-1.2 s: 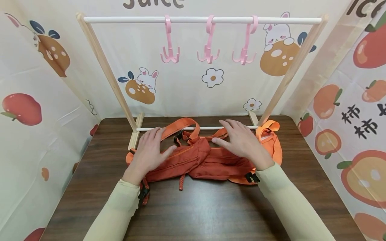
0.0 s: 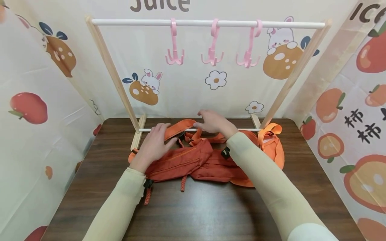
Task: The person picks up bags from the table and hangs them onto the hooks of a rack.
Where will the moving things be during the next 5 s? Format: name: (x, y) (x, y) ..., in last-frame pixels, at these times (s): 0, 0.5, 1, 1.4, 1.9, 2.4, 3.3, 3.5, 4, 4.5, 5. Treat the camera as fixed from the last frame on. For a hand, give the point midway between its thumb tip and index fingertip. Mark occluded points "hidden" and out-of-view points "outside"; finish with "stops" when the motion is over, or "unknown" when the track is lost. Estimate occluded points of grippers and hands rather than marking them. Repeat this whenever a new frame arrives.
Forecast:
rust-red waist bag with orange strap: (180, 163) (180, 163) (180, 164) (179, 163) (180, 164) (179, 164) (178, 165) (178, 165) (176, 165) (175, 163) (175, 157)
left hand: (173, 132) (174, 130) (173, 129) (170, 126) (168, 126) (164, 127) (156, 123) (157, 123) (158, 118) (153, 112) (148, 101)
right hand: (195, 120) (193, 124) (194, 122) (192, 117) (188, 112) (188, 110) (196, 108) (195, 112) (195, 113) (197, 112) (196, 102)

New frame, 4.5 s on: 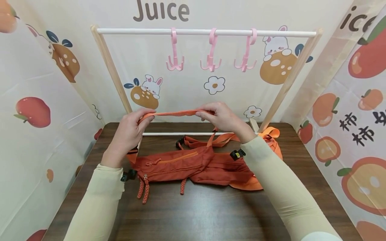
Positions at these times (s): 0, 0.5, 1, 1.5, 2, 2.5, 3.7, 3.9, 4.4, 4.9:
rust-red waist bag with orange strap: (175, 165) (174, 157) (174, 143) (175, 135) (175, 130) (175, 126) (174, 128) (174, 128) (176, 124) (176, 124)
left hand: (154, 115) (149, 104) (145, 83) (145, 67) (148, 55) (150, 53) (152, 65) (149, 67) (146, 79) (149, 88)
right hand: (196, 115) (195, 105) (194, 83) (195, 68) (198, 57) (197, 57) (193, 66) (193, 69) (196, 84) (194, 92)

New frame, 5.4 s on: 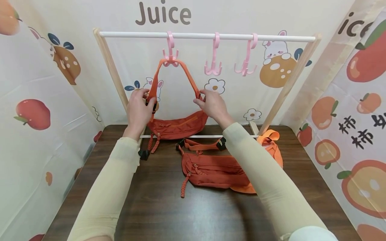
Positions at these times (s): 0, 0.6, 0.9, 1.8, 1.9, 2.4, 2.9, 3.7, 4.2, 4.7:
left hand: (151, 93) (150, 99) (152, 104) (169, 117) (172, 118) (188, 128) (198, 137) (206, 147) (203, 145) (201, 135)
right hand: (196, 96) (199, 98) (200, 103) (210, 120) (212, 121) (222, 127) (228, 132) (233, 137) (234, 138) (231, 136)

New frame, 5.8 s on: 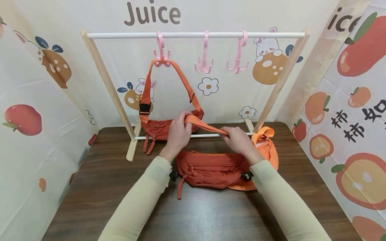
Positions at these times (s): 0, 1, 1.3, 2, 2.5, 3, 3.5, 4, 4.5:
rust-red waist bag with orange strap: (214, 170) (212, 171) (209, 169) (203, 162) (199, 149) (200, 138) (200, 131) (201, 126) (202, 125)
left hand: (190, 117) (182, 114) (185, 117) (183, 111) (180, 100) (180, 83) (177, 68) (174, 60) (175, 60)
right hand: (219, 134) (218, 118) (220, 114) (218, 109) (219, 97) (222, 80) (223, 68) (222, 61) (221, 58)

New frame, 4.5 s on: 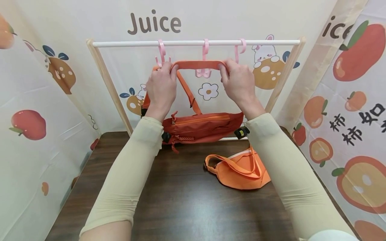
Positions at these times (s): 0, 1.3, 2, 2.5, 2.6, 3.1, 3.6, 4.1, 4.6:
left hand: (176, 66) (181, 80) (180, 92) (181, 98) (182, 98) (183, 101) (181, 104) (178, 106) (177, 111)
right hand: (220, 64) (219, 73) (218, 83) (218, 91) (218, 91) (222, 92) (225, 98) (228, 102) (231, 110)

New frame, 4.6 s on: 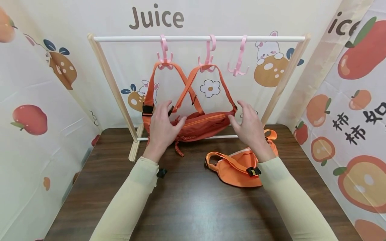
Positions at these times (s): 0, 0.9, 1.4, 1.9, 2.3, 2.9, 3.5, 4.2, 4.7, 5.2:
left hand: (178, 108) (181, 122) (195, 132) (210, 142) (218, 148) (222, 154) (224, 152) (224, 143) (215, 135) (205, 130)
right hand: (233, 108) (236, 124) (238, 134) (242, 145) (243, 152) (242, 156) (238, 159) (236, 162) (240, 158) (248, 140)

